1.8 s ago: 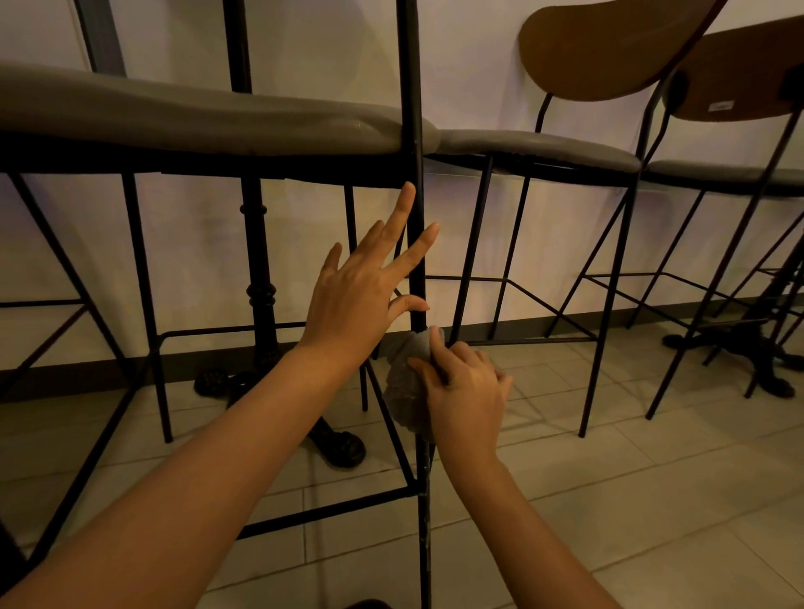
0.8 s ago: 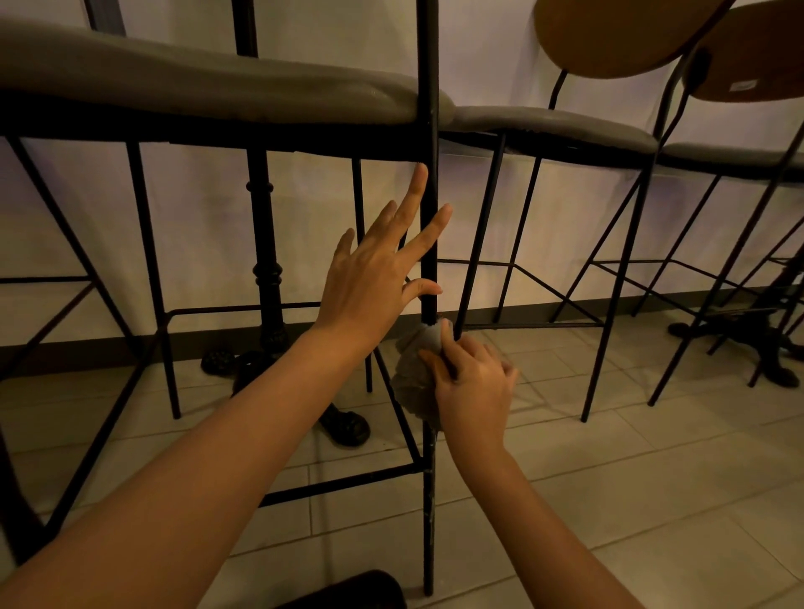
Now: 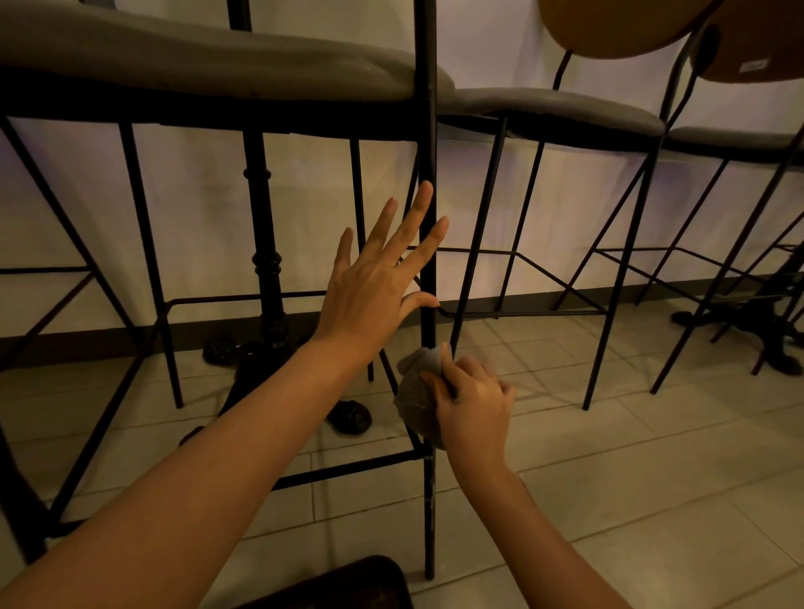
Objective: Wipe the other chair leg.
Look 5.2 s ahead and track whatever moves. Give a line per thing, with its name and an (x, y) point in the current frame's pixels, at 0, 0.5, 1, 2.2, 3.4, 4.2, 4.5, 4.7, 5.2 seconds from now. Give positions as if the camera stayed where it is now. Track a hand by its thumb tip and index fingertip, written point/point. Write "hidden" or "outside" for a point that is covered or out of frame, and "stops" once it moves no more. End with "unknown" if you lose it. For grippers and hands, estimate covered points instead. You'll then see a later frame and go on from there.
gray rag: (420, 394) (418, 394) (417, 387) (421, 420) (420, 446) (417, 446) (417, 461) (418, 461) (428, 482)
left hand: (434, 301)/(441, 213) (437, 313)/(440, 226) (435, 321)/(436, 234) (438, 342)/(436, 253) (441, 344)/(434, 258) (446, 349)/(433, 262) (440, 370)/(431, 284) (439, 380)/(430, 295) (439, 384)/(431, 299)
right hand: (428, 377)/(437, 354) (429, 376)/(437, 352) (429, 366)/(438, 343) (434, 400)/(437, 384) (430, 428)/(435, 418) (429, 435)/(437, 424) (431, 451)/(435, 440) (433, 444)/(435, 435) (441, 473)/(435, 460)

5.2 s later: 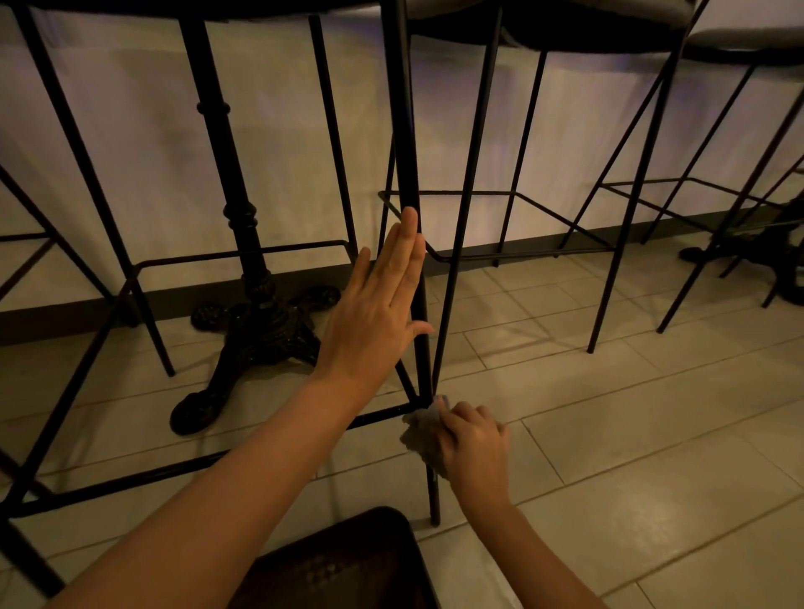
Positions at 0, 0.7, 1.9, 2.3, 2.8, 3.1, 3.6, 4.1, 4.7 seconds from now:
gray rag: (426, 434) (420, 439) (421, 460) (419, 453) (418, 464) (422, 476) (422, 477) (419, 479) (421, 490)
left hand: (431, 329)/(415, 228) (434, 328)/(414, 234) (438, 351)/(418, 272) (437, 353)/(418, 278) (440, 364)/(417, 290) (441, 369)/(420, 298) (440, 372)/(419, 304) (443, 376)/(419, 313) (442, 383)/(419, 321)
right hand: (439, 424)/(433, 411) (432, 427)/(431, 414) (434, 446)/(432, 437) (430, 442)/(431, 430) (431, 454)/(433, 439) (432, 470)/(435, 452) (432, 474)/(435, 458) (431, 470)/(436, 456) (431, 482)/(435, 468)

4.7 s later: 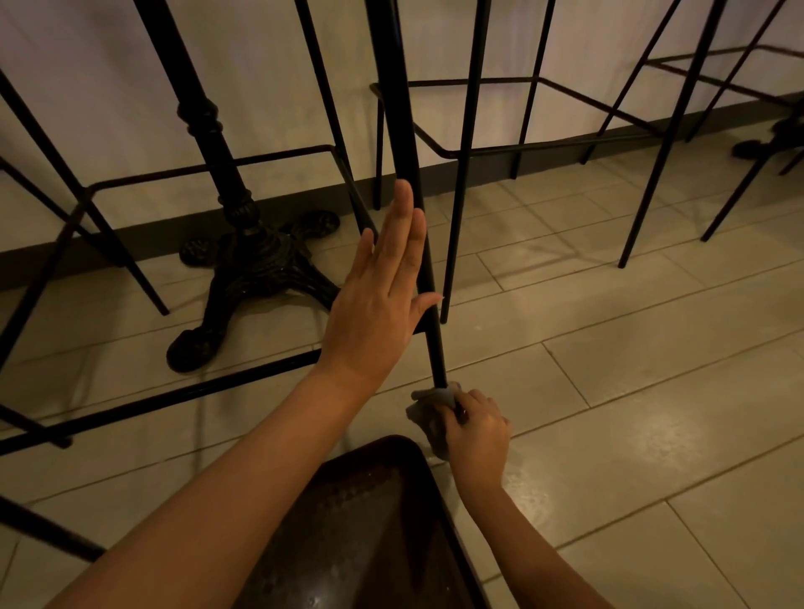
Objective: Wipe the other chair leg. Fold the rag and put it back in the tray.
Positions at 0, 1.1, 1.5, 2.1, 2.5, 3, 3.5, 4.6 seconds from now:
gray rag: (431, 418) (437, 435) (441, 446) (449, 470) (427, 460) (375, 401) (263, 348) (166, 361)
left hand: (448, 294)/(411, 207) (447, 300)/(413, 216) (445, 302)/(415, 218) (415, 353)/(401, 286) (430, 403)/(431, 367) (380, 331)/(374, 359) (173, 245)/(212, 244) (14, 239)/(50, 222)
right hand: (442, 409)/(445, 395) (449, 431)/(450, 421) (454, 430)/(451, 421) (457, 450)/(454, 447) (429, 442)/(421, 417) (354, 376)/(360, 290) (312, 337)/(313, 301) (247, 272)/(247, 270)

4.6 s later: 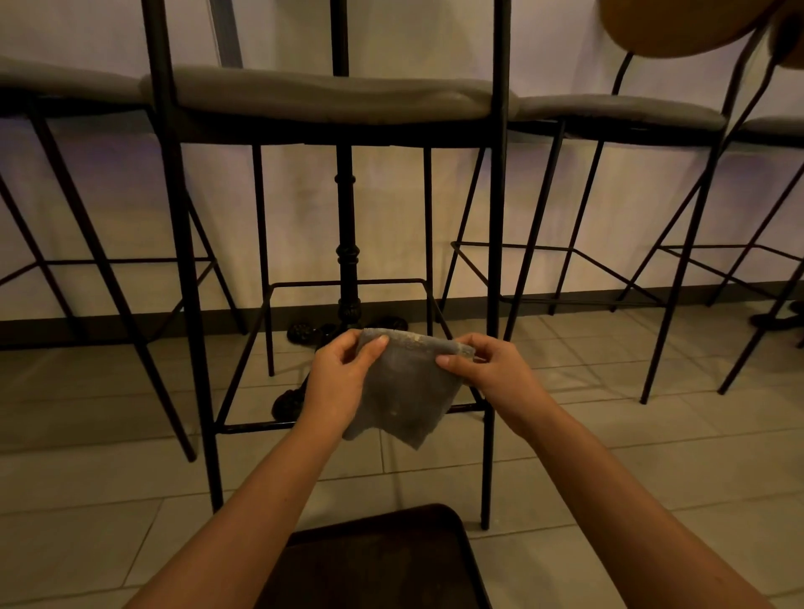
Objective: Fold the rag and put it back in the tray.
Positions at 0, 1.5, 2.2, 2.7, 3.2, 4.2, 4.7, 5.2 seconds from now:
gray rag: (406, 383) (389, 409) (404, 405) (405, 407) (411, 405) (408, 395) (397, 397) (385, 404)
left hand: (380, 332)/(384, 327) (393, 340)/(397, 339) (397, 360)/(395, 362) (367, 407)/(364, 410) (350, 395)/(354, 393) (424, 358)/(421, 306) (407, 353)/(402, 346) (378, 372)/(362, 364)
right hand: (440, 355)/(437, 354) (432, 348)/(425, 321) (425, 364)/(424, 373) (448, 383)/(434, 369) (474, 360)/(466, 349) (412, 348)/(413, 323) (429, 393)/(425, 375) (426, 367)/(425, 370)

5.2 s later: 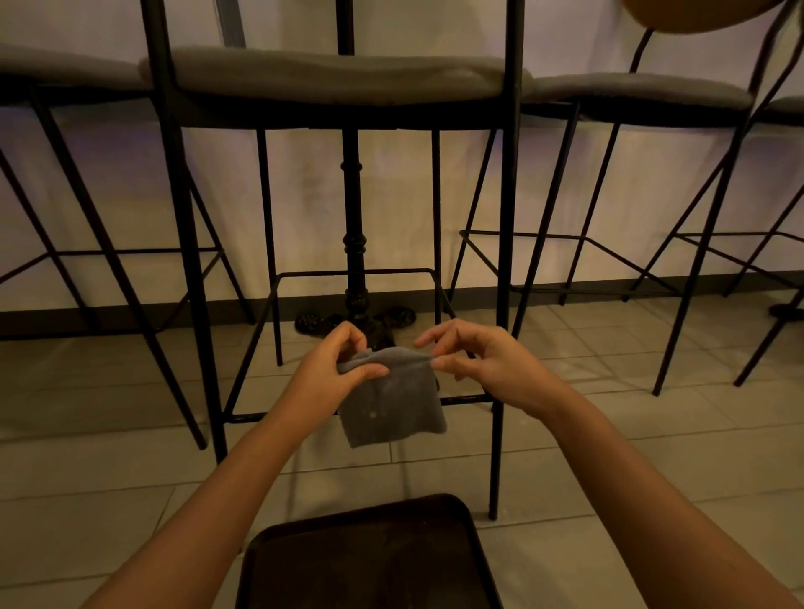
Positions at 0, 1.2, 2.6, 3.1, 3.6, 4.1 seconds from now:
gray rag: (392, 396) (395, 394) (388, 456) (382, 518) (374, 592) (374, 606)
left hand: (385, 362)/(369, 355) (365, 335)/(369, 341) (370, 463)/(364, 408) (367, 530)/(357, 461) (361, 608)/(350, 545) outside/(348, 561)
right hand: (434, 358)/(433, 361) (433, 351)/(422, 347) (410, 454)/(395, 398) (401, 502)/(393, 460) (393, 579)/(384, 541) (395, 597)/(386, 562)

